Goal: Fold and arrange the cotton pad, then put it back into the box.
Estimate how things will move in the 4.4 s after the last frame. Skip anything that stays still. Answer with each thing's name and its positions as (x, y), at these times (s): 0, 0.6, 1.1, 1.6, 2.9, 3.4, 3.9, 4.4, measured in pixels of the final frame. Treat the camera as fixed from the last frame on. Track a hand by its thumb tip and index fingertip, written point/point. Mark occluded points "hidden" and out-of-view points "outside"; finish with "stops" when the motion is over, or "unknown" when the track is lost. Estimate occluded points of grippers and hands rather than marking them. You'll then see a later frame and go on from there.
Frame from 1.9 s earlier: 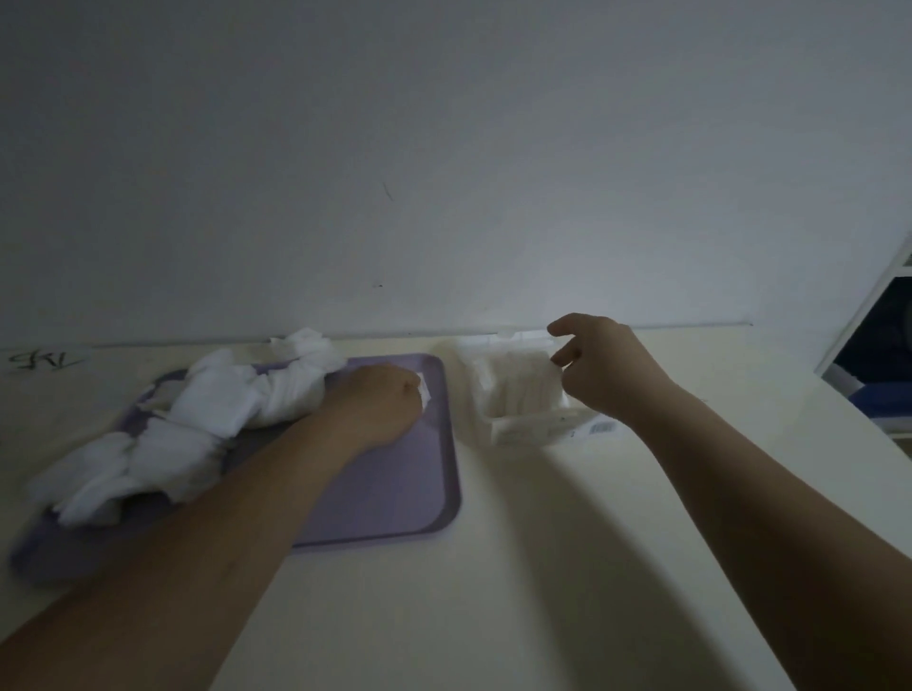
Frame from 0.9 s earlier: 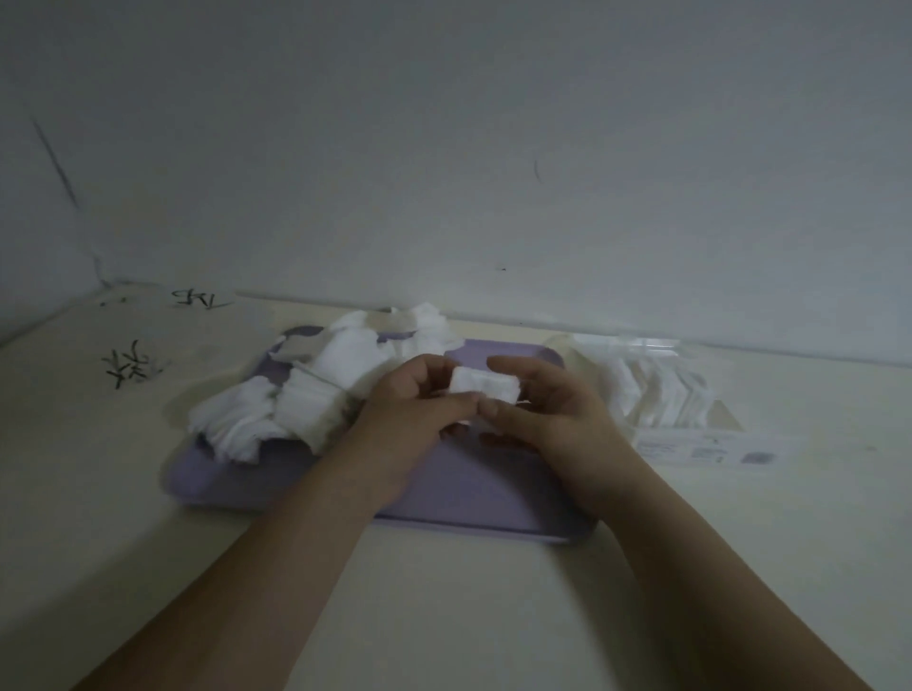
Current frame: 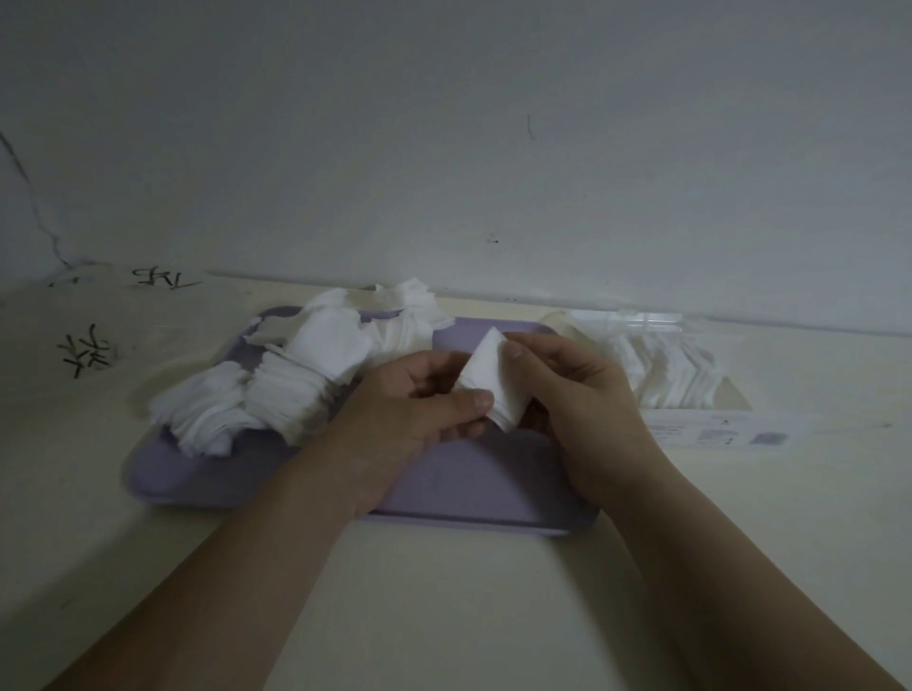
small stack of white cotton pads: (494, 378) (491, 373) (488, 381) (478, 373) (517, 324) (444, 366) (461, 370) (449, 388)
loose pile of white cotton pads: (299, 368) (299, 368) (299, 368) (299, 368) (448, 354) (446, 341) stops
white square cotton pad: hidden hidden hidden hidden (273, 341) (274, 331) (359, 345) (436, 402)
left hand: (489, 402)/(484, 371) (472, 403)/(473, 366) (478, 407)/(482, 368) (457, 384)/(456, 353) (474, 377)/(443, 317) (343, 362)/(309, 332) (383, 342)/(358, 295) (423, 381)/(428, 363)
right hand: (512, 353)/(498, 345) (525, 342)/(520, 353) (505, 357)/(503, 373) (498, 366)/(486, 349) (521, 331)/(527, 301) (444, 367)/(448, 341) (458, 371)/(468, 346) (460, 389)/(458, 372)

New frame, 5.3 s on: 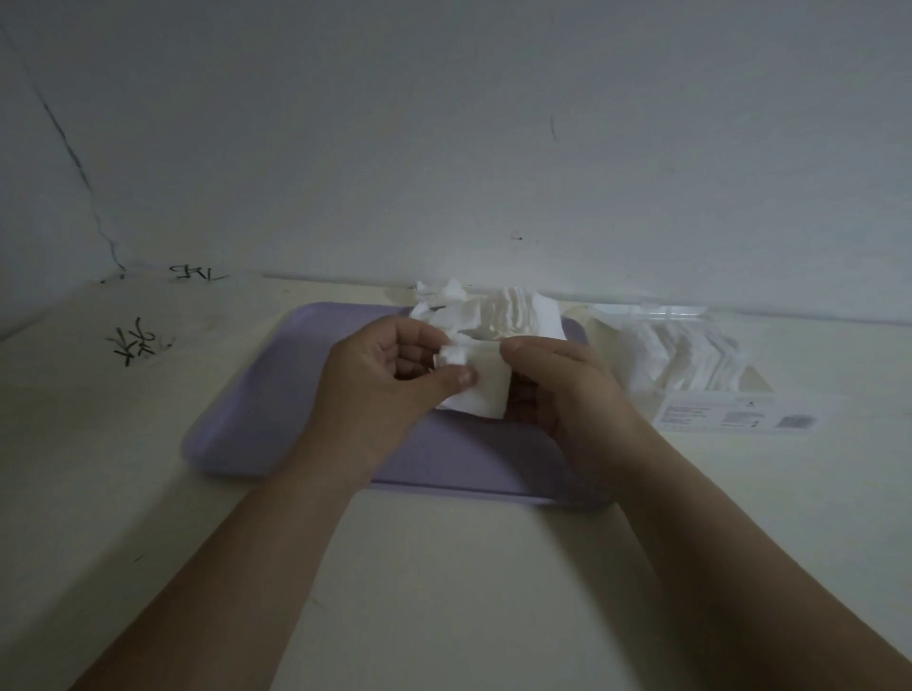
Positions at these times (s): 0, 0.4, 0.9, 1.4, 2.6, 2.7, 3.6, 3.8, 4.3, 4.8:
left hand: (476, 377)/(444, 350) (468, 368)/(457, 370) (449, 345)/(444, 365) (476, 365)/(463, 346) (431, 360)/(435, 352) (453, 379)/(470, 367) (414, 352)/(416, 326) (427, 380)/(437, 332) (412, 356)/(431, 369) (426, 335)/(416, 312)
right hand: (501, 354)/(475, 367) (500, 351)/(486, 356) (514, 349)/(492, 335) (495, 381)/(489, 339) (477, 372)/(482, 359) (470, 390)/(470, 372) (492, 370)/(484, 336) (488, 366)/(481, 353) (487, 371)/(481, 351) (493, 360)/(486, 338)

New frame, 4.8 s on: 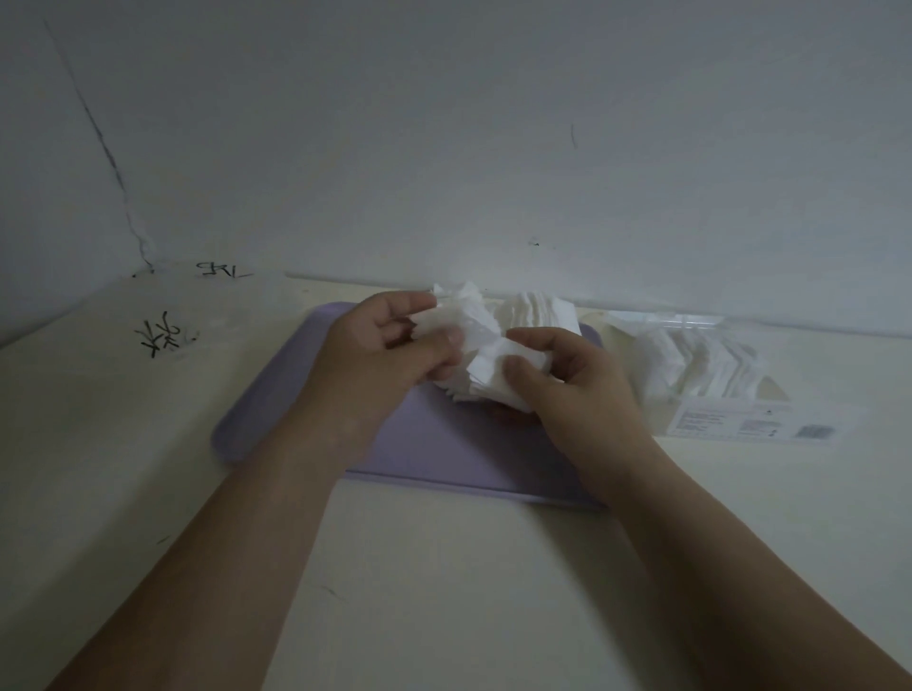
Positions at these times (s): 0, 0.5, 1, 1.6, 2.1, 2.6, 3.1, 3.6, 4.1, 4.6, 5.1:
small stack of white cotton pads: (506, 373) (490, 375) (487, 377) (487, 384) (481, 388) (483, 418) (502, 366) (755, 309) (796, 351) (758, 361) hidden
left hand: (445, 335)/(435, 313) (480, 373)/(473, 363) (483, 377)/(457, 357) (480, 368)/(467, 357) (475, 410)/(470, 382) (478, 379)/(476, 401) (486, 374)/(495, 359) (729, 320)/(745, 304) (737, 381)/(723, 358) (743, 380)/(720, 359) (679, 369)/(690, 357)
right hand: (510, 362)/(503, 340) (512, 389)/(503, 356) (508, 379)/(490, 342) (500, 368)/(477, 350) (491, 398)/(490, 361) (492, 426)/(484, 384) (511, 376)/(516, 345) (758, 343)/(747, 324) (829, 361)/(843, 358) (765, 370)/(798, 374) (841, 367)/(826, 368)

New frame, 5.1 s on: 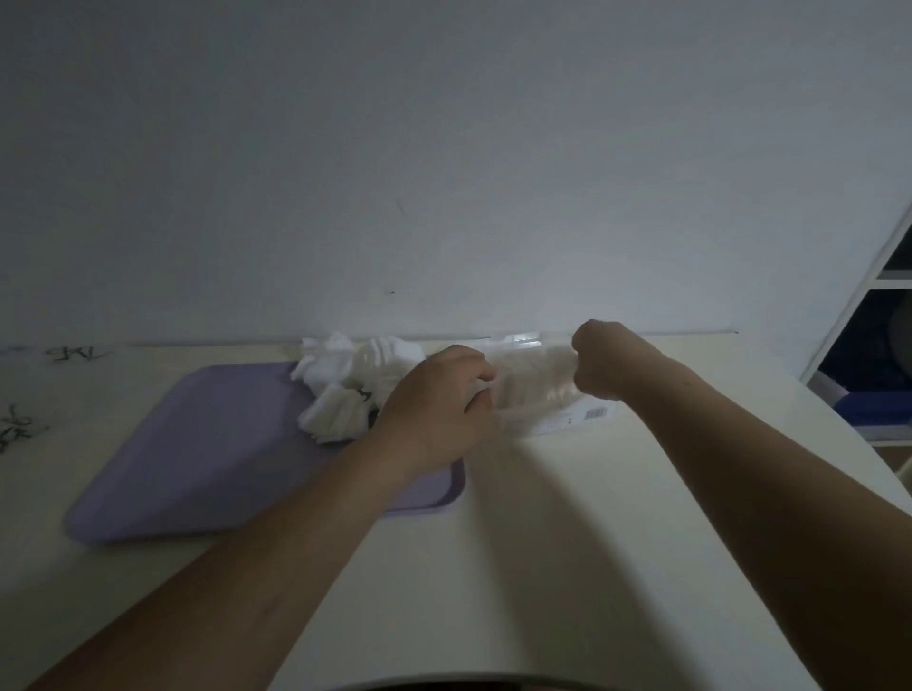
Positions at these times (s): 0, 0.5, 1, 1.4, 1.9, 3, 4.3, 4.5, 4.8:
small stack of white cotton pads: (335, 415) (343, 411) (344, 413) (306, 372) (345, 393) (358, 402) (349, 418) (358, 414) (366, 409)
left hand: (482, 389)/(492, 378) (332, 422)/(329, 395) (320, 417)/(325, 421) (290, 376)/(291, 340) (319, 392)/(312, 368) (340, 404)/(347, 390) (326, 397)/(340, 394) (279, 372)/(292, 368) (345, 414)/(349, 389)
right hand: (600, 368)/(589, 371) (393, 414)/(404, 393) (389, 410)/(397, 382) (349, 397)/(349, 353) (370, 401)/(369, 386) (368, 390)/(382, 405) (359, 416)/(373, 408) (369, 405)/(384, 406) (382, 408)/(387, 393)

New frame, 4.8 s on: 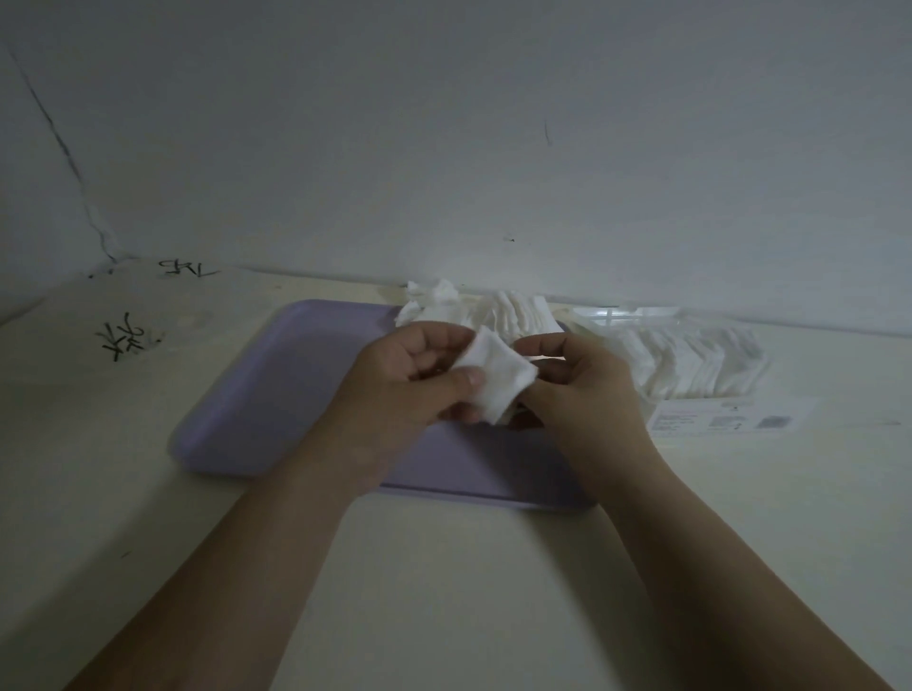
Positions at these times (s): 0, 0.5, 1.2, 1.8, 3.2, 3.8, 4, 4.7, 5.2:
small stack of white cotton pads: (493, 375) (477, 373) (486, 375) (505, 366) (487, 373) (497, 376) (499, 374) (480, 386) (472, 394)
left hand: (471, 377)/(476, 348) (461, 361)/(461, 353) (474, 375)/(469, 364) (473, 360)/(474, 332) (476, 390)/(465, 350) (485, 380)/(469, 363) (484, 376)/(468, 374) (487, 418)/(482, 369) (469, 432)/(464, 403)
right hand: (510, 376)/(516, 358) (492, 365)/(491, 363) (488, 391)/(486, 361) (522, 370)/(520, 334) (500, 372)/(487, 354) (505, 356)/(489, 365) (514, 358)/(495, 363) (499, 414)/(479, 376) (491, 433)/(486, 344)

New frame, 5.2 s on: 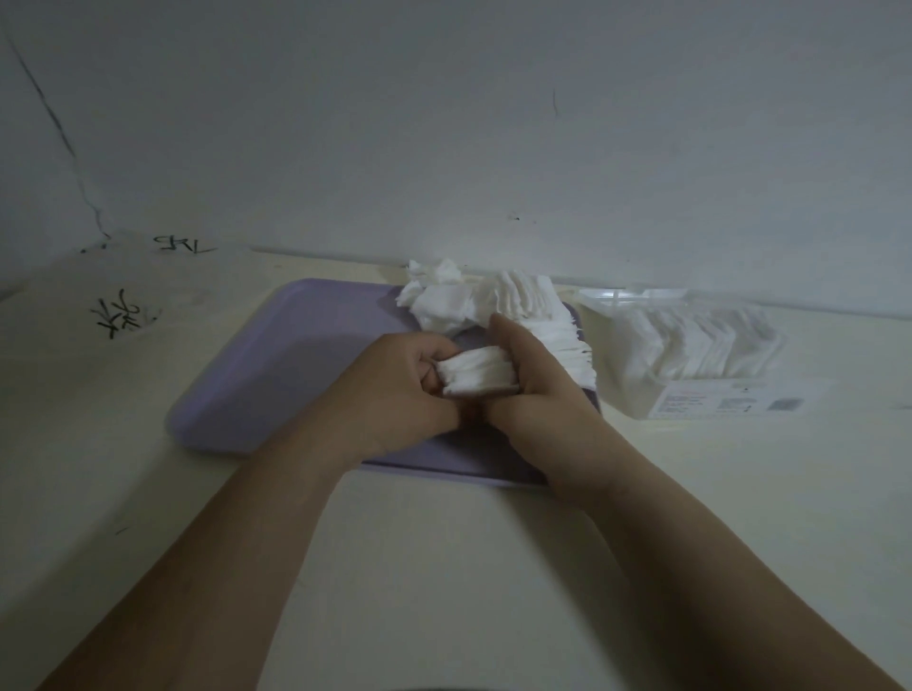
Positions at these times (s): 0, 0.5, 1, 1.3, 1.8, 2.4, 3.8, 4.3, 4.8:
small stack of white cotton pads: (476, 373) (474, 374) (494, 347) (534, 313) (862, 272) (833, 296) hidden hidden hidden
clear plastic cotton pad box: (700, 359) (700, 359) (700, 359) (700, 359) (700, 359) (700, 359) (682, 342) (726, 361) (742, 363)
left hand: (473, 412)/(468, 383) (475, 404)/(479, 379) (465, 349)/(478, 344) (516, 312)/(510, 339) (768, 318)/(769, 299) (771, 350)/(739, 360) (681, 364)/(657, 371) (550, 361)/(564, 351) (514, 393)/(519, 377)
right hand: (494, 413)/(490, 323) (491, 424)/(486, 320) (505, 358)/(503, 315) (548, 322)/(536, 305) (869, 276)/(856, 296) (831, 287)/(831, 318) (709, 361)/(659, 349) (660, 341)/(676, 330) (547, 373)/(543, 324)

